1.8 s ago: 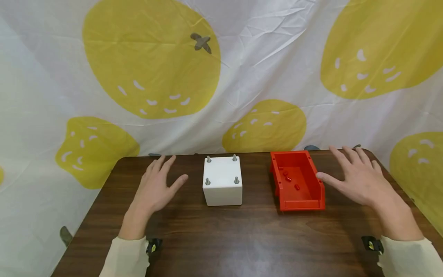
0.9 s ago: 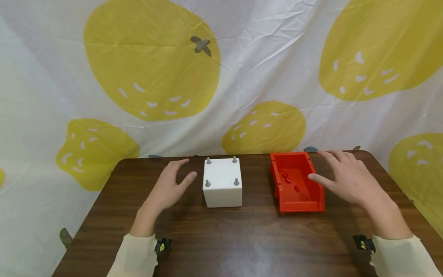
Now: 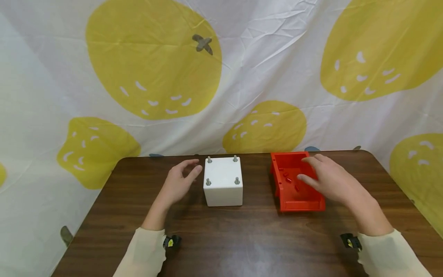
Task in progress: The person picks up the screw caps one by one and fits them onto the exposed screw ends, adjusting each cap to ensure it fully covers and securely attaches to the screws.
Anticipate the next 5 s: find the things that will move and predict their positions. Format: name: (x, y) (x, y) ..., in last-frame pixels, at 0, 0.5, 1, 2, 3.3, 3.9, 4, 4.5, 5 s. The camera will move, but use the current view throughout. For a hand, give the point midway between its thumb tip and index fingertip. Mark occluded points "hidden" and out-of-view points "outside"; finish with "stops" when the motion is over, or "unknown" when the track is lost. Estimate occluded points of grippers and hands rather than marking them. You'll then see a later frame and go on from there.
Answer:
small red screw cap: (297, 188) (297, 188) hidden hidden hidden hidden hidden (285, 178) (284, 171)
right hand: (298, 168) (294, 174) (291, 181) (292, 188) (284, 186) (284, 186) (284, 186) (284, 177) (282, 173)

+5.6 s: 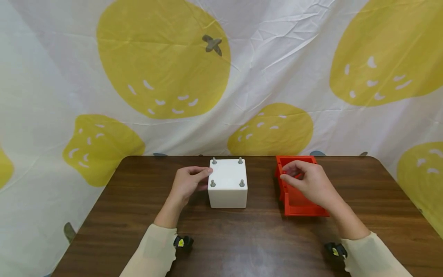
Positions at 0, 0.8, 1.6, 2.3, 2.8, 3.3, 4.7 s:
small red screw cap: (283, 172) (273, 170) (260, 172) (249, 174) (245, 176) (243, 178) (243, 181)
right hand: (281, 173) (271, 170) (259, 172) (249, 175) (245, 176) (243, 177) (243, 181)

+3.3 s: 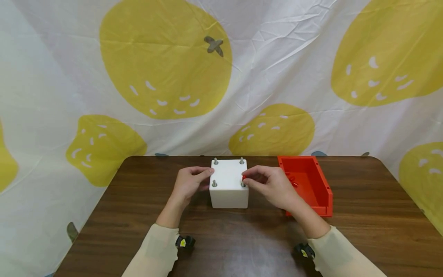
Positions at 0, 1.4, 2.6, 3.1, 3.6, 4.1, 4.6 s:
right hand: (244, 178) (245, 181) (245, 183) (250, 182) (259, 177) (272, 172) (284, 169)

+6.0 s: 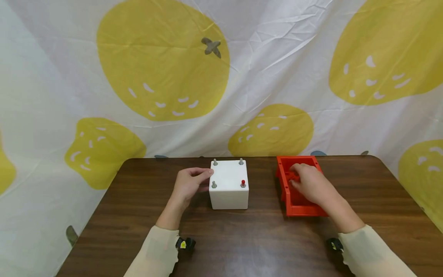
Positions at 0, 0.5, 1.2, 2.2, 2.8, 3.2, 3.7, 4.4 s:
small red screw cap: hidden hidden hidden hidden hidden hidden (290, 179) (288, 169)
right hand: (289, 175) (291, 181) (292, 181) (292, 184) (292, 184) (291, 184) (288, 178) (285, 170)

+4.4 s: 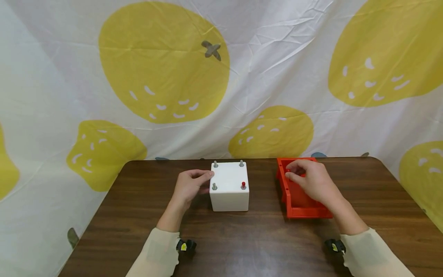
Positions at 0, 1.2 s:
small red screw cap: (288, 171) (280, 164)
right hand: (285, 172) (277, 164)

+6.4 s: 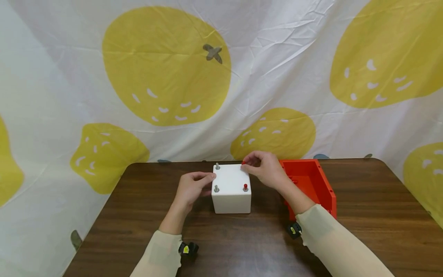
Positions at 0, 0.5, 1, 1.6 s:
right hand: (244, 164) (245, 165) (246, 165) (254, 165)

